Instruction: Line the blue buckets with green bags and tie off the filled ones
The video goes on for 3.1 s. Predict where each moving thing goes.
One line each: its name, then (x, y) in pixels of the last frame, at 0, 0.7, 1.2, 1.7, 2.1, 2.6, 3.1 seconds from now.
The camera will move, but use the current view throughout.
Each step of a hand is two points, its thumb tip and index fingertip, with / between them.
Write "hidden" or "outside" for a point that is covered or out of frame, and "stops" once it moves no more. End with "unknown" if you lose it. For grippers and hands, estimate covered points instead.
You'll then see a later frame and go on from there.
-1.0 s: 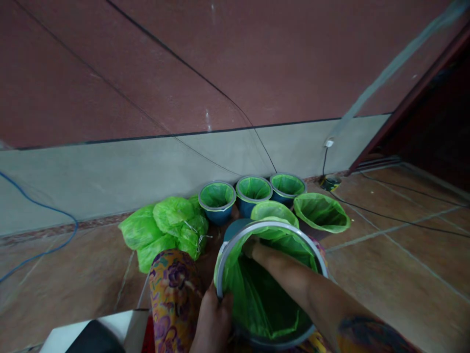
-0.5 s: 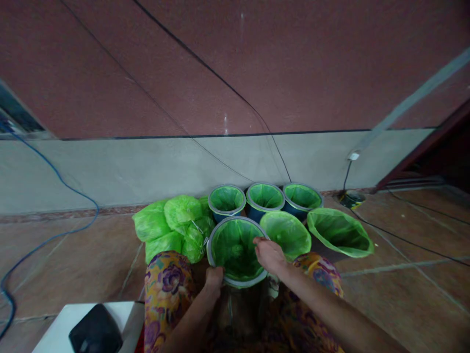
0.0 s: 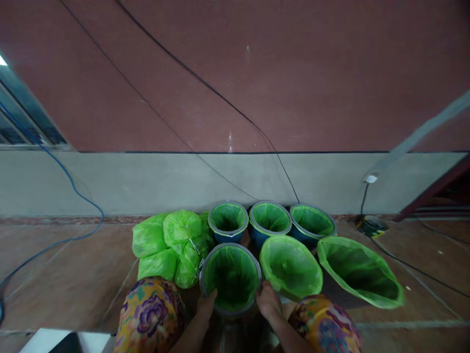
left hand: (216, 291)/(213, 295) (208, 293)/(206, 291) (209, 287)/(204, 287) (208, 288)/(205, 286) (206, 289)/(206, 285) (208, 286)/(207, 285) (210, 261)/(206, 259)

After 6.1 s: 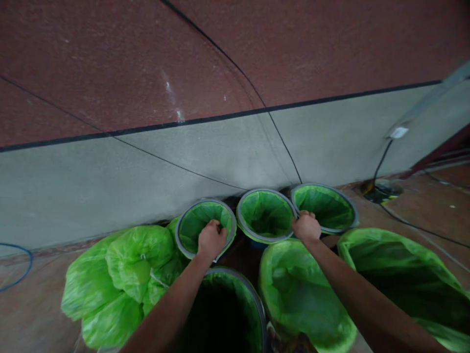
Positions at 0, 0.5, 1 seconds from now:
left hand: (222, 229)/(218, 226) (244, 211)/(242, 208) (244, 208)/(239, 204)

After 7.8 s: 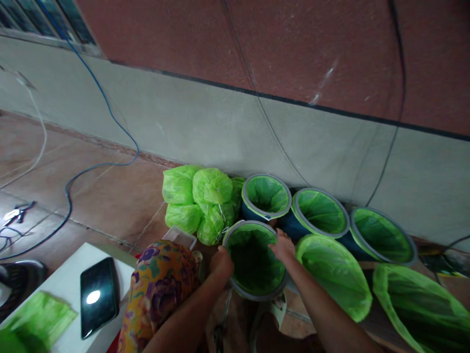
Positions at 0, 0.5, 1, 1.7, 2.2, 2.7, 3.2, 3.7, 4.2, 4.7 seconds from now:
right hand: (271, 244)/(277, 231) (267, 233)/(270, 231) (275, 242)/(283, 231) (279, 250)/(284, 238) (276, 245)/(284, 239) (286, 250)/(286, 246) (288, 255)/(288, 254) (286, 252)/(289, 252) (280, 241)/(276, 238) (283, 243)/(282, 242)

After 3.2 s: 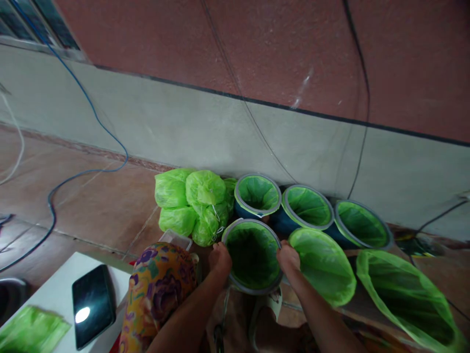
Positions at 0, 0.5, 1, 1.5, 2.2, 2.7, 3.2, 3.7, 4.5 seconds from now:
left hand: (222, 255)/(223, 251) (226, 247)/(216, 239) (221, 249)/(218, 245) (222, 257)/(220, 253) (220, 258)/(221, 254) unknown
right hand: (280, 249)/(280, 248) (278, 247)/(281, 246) (272, 236)/(269, 234) (276, 239)/(274, 237) (275, 238)/(275, 237) (276, 239)/(274, 239) (276, 246)/(280, 244) (277, 237)/(275, 237) (270, 271)/(277, 260)

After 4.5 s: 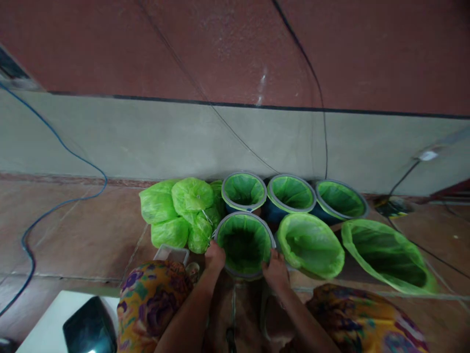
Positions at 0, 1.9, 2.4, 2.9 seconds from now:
right hand: (267, 262)/(272, 250) (280, 268)/(275, 267) (277, 274)/(270, 273) unknown

